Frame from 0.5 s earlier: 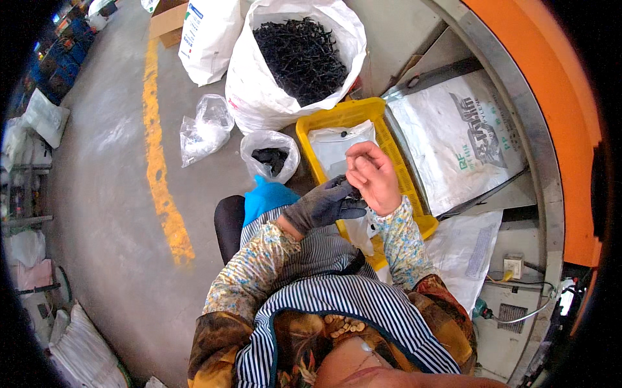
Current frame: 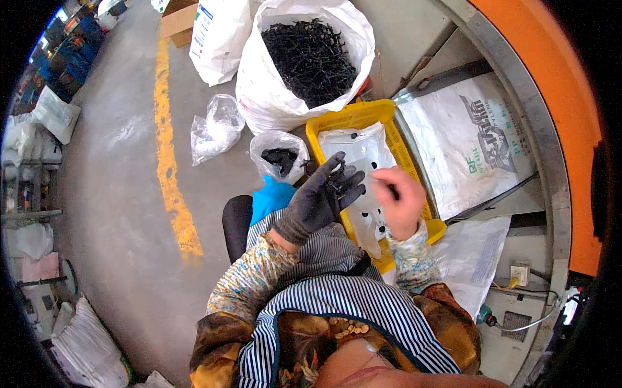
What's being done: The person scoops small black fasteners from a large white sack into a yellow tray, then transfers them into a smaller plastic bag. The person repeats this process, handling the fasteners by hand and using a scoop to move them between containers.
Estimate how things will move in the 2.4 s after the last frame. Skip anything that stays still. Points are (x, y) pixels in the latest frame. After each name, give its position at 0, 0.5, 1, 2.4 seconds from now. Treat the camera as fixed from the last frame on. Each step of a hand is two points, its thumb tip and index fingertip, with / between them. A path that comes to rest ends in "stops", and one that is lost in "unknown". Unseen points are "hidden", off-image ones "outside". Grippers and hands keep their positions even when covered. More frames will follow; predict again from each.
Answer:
bunch of black plastic sprues: (337, 184) (298, 196) (253, 193) hidden
handful of small black fasteners: (393, 192) (319, 234) hidden hidden
left hand: (328, 168)/(343, 157) (292, 196)/(304, 186) (256, 191)/(256, 175) (242, 196)/(238, 187)
right hand: (371, 184)/(375, 171) (315, 229)/(309, 227) (293, 151)/(297, 144) (297, 221)/(289, 210)

